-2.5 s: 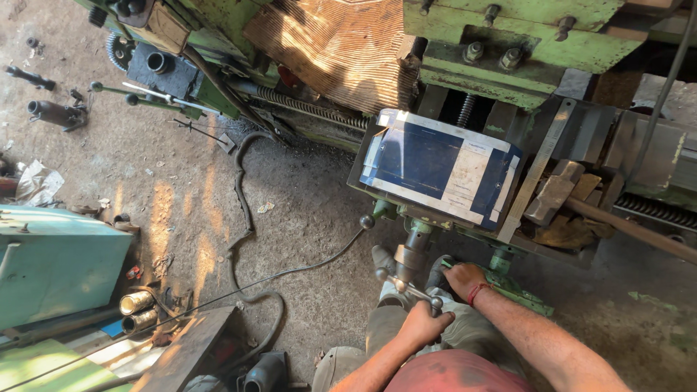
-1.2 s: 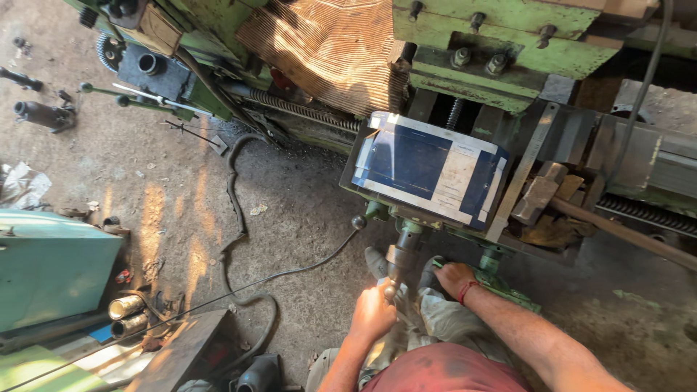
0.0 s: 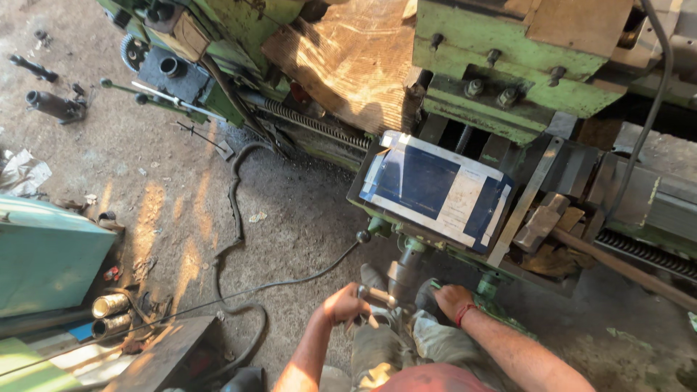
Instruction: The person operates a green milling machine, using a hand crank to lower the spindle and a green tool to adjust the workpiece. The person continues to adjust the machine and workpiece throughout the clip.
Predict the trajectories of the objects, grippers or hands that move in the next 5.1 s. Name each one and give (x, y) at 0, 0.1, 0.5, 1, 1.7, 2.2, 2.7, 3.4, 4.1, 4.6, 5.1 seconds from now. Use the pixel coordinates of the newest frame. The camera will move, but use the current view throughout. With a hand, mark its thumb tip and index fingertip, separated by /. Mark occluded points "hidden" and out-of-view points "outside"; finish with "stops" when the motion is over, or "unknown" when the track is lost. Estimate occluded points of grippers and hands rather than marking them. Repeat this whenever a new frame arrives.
steel ball-ended crank handle: (384, 298) (385, 301) (387, 301) (388, 301) (390, 303) (391, 304) (387, 305) (394, 305) stops
left hand: (370, 312)/(382, 302) (369, 312)/(378, 305) (363, 301)/(373, 297) (363, 294)/(376, 291) (374, 296)/(380, 288) (389, 313)/(381, 284) (405, 301)/(402, 298) (430, 308)/(428, 319) (443, 326)/(434, 335) (434, 338)/(421, 344) (407, 334)/(385, 295)

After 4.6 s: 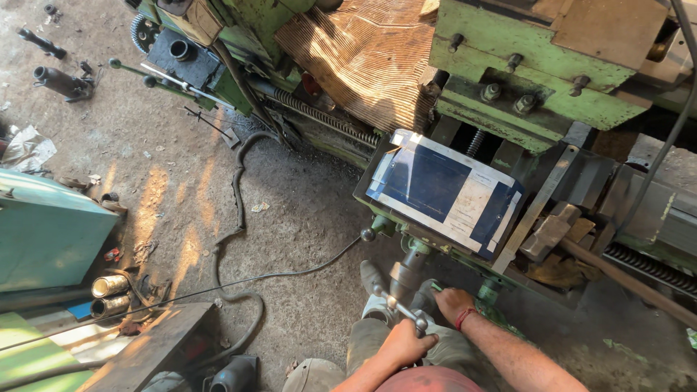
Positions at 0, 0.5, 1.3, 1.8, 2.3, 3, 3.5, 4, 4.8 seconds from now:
steel ball-ended crank handle: (397, 307) (397, 305) (391, 307) (385, 301) (400, 301) (407, 297) (407, 296) (414, 300) (413, 301)
left hand: (434, 338)/(420, 343) (407, 332)/(387, 292) (385, 316)/(397, 302) (384, 318)/(399, 304) (394, 312)/(404, 304) (390, 308)/(404, 299) (385, 303)/(391, 299) (387, 290)/(398, 284) (404, 290)/(399, 284)
right hand: (434, 293)/(437, 296) (435, 293)/(436, 295) (432, 291)/(435, 294) (439, 304)/(437, 304) (441, 299)/(445, 303) (447, 289)/(451, 290) (448, 289)/(451, 290) (451, 291)/(455, 291) (454, 291)/(453, 289)

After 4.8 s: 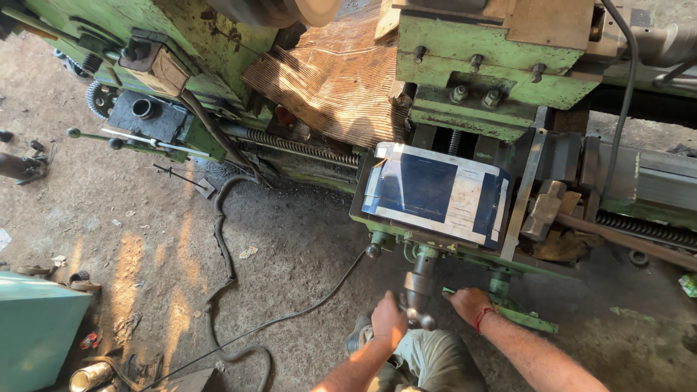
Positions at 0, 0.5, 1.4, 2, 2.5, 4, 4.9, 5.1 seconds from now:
left hand: (401, 306)/(395, 301) (419, 320)/(404, 304) (438, 308)/(440, 322) (450, 315)/(446, 329) (458, 318)/(453, 332) (437, 335)/(408, 304) (407, 326)/(414, 311) (401, 323)/(415, 310)
right hand: (449, 296)/(447, 295) (450, 297)/(453, 300) (450, 297)/(447, 296) (449, 301)/(448, 299) (451, 301)/(444, 294) (448, 296)/(447, 293) (443, 302)/(452, 308) (449, 302)/(453, 303)

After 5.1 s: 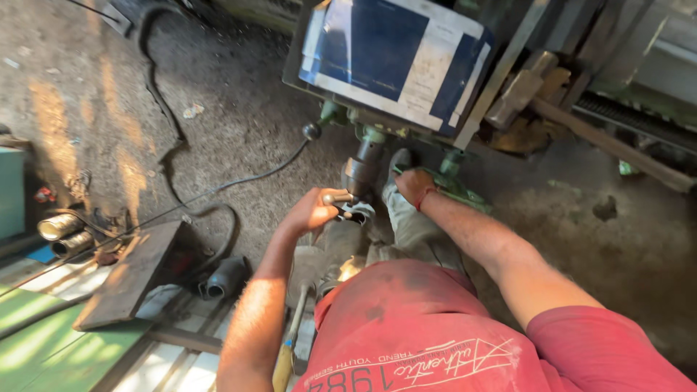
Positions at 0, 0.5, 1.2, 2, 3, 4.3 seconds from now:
left hand: (332, 213)/(349, 198) (327, 215)/(341, 204) (325, 202)/(325, 193) (333, 193)/(332, 187) (363, 198)/(364, 195) (389, 209)/(383, 216)

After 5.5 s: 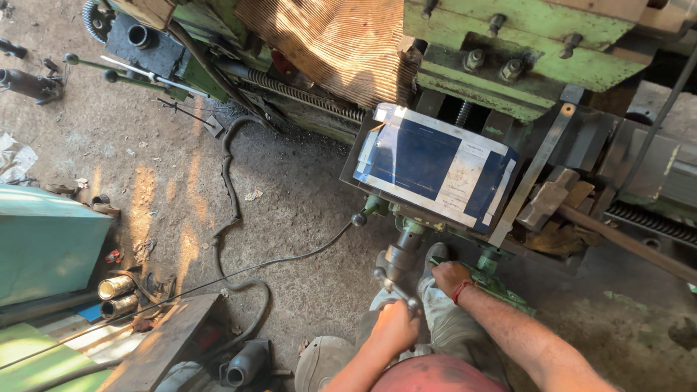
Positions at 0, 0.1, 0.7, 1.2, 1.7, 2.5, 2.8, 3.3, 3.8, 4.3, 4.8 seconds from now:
left hand: (422, 310)/(405, 309) (411, 315)/(390, 292) (409, 312)/(399, 289) (393, 310)/(398, 297) (387, 306)/(399, 287) (379, 298)/(392, 283) (380, 295)/(389, 285) (377, 284)/(379, 277) (376, 275)/(386, 269) (375, 274)/(386, 266) (395, 279)/(386, 256)
right hand: (431, 269)/(435, 271) (431, 268)/(435, 271) (438, 271)/(443, 274) (436, 269)/(442, 272) (432, 266)/(437, 272) (440, 270)/(446, 272) (439, 269)/(449, 273) (440, 270)/(447, 272) (439, 271)/(441, 271) stops

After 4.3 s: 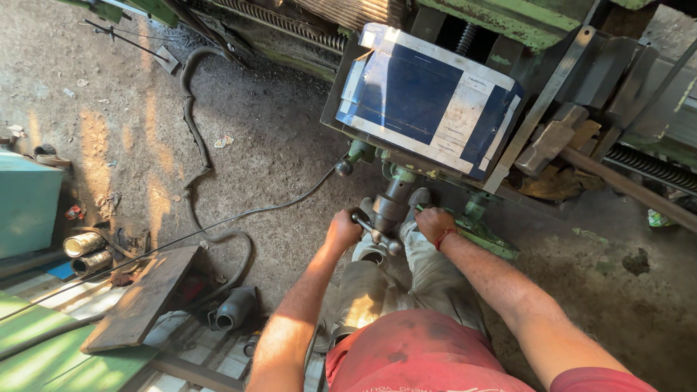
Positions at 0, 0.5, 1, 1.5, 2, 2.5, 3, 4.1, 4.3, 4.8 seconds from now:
left hand: (354, 227)/(366, 218) (375, 230)/(365, 207) (385, 232)/(383, 226) (396, 232)/(394, 227) (410, 233)/(409, 241) (417, 238)/(415, 248) (422, 243)/(419, 254) (402, 267)/(367, 222) (392, 268)/(370, 227) (378, 254)/(380, 238)

